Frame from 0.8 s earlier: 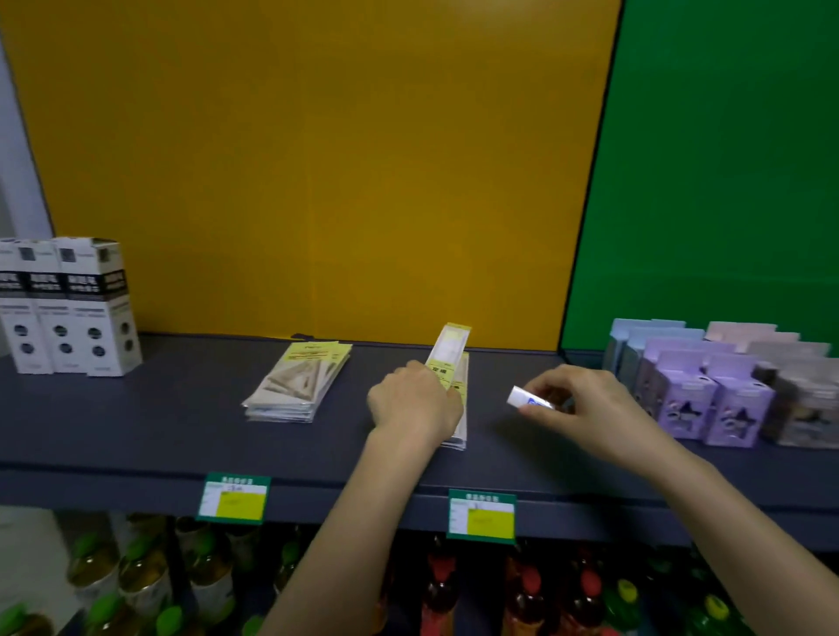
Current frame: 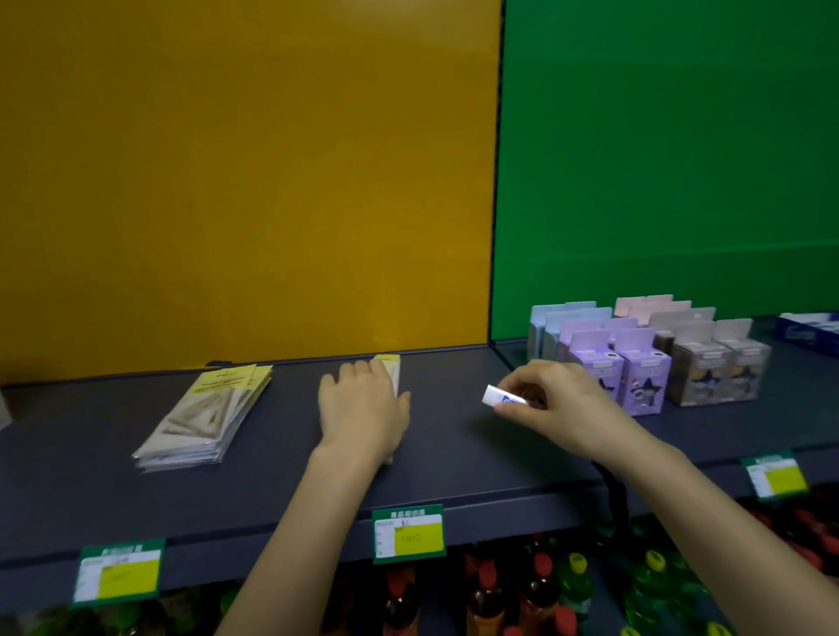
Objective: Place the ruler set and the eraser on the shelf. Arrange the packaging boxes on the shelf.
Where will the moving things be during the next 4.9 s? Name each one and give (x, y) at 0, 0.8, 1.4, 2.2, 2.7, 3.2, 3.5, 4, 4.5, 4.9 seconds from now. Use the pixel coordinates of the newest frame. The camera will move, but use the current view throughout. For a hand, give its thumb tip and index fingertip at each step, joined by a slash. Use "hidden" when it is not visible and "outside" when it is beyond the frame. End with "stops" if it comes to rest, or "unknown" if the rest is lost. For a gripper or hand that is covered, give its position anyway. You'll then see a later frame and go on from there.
ruler set in clear and yellow sleeve: (381, 383) hidden hidden hidden hidden hidden hidden hidden (345, 403) (345, 403)
white eraser with blue sleeve: (505, 399) outside outside outside outside stops
left hand: (405, 385)/(371, 368) outside outside outside outside outside outside outside (772, 312)/(739, 321) (751, 352)/(696, 317)
right hand: (492, 403)/(493, 395) outside outside outside outside outside outside outside outside/(817, 323) (756, 374)/(735, 334)

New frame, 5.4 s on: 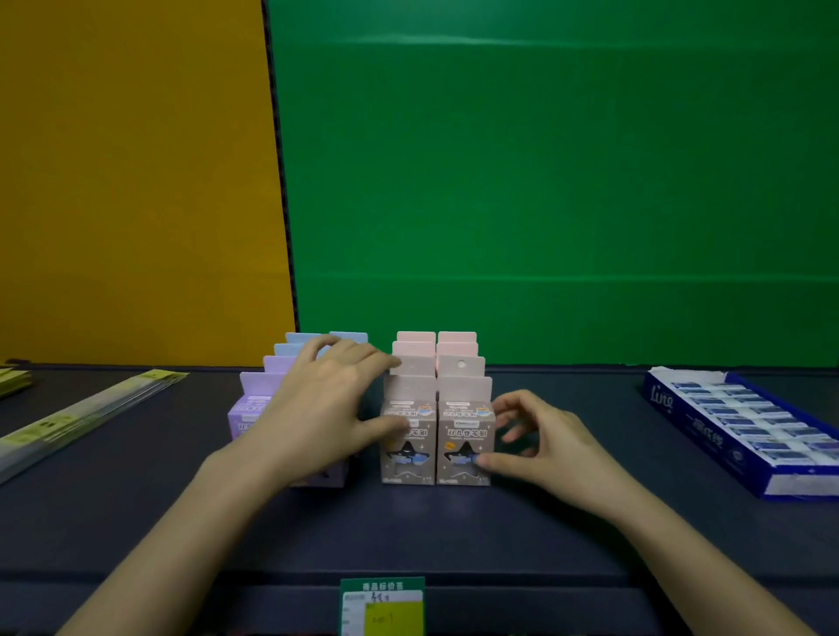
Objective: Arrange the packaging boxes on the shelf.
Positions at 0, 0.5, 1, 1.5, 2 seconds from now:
purple packaging box with star window: (324, 469) (324, 469) (319, 442) (329, 443) (327, 442)
left hand: (409, 419)/(396, 370) (243, 434)/(239, 373) (258, 456)/(259, 425) (263, 464)/(260, 424) (263, 462)/(255, 423)
right hand: (473, 462)/(486, 412) (332, 427)/(335, 372) (307, 427)/(315, 374) (320, 425)/(324, 371) (316, 420)/(320, 367)

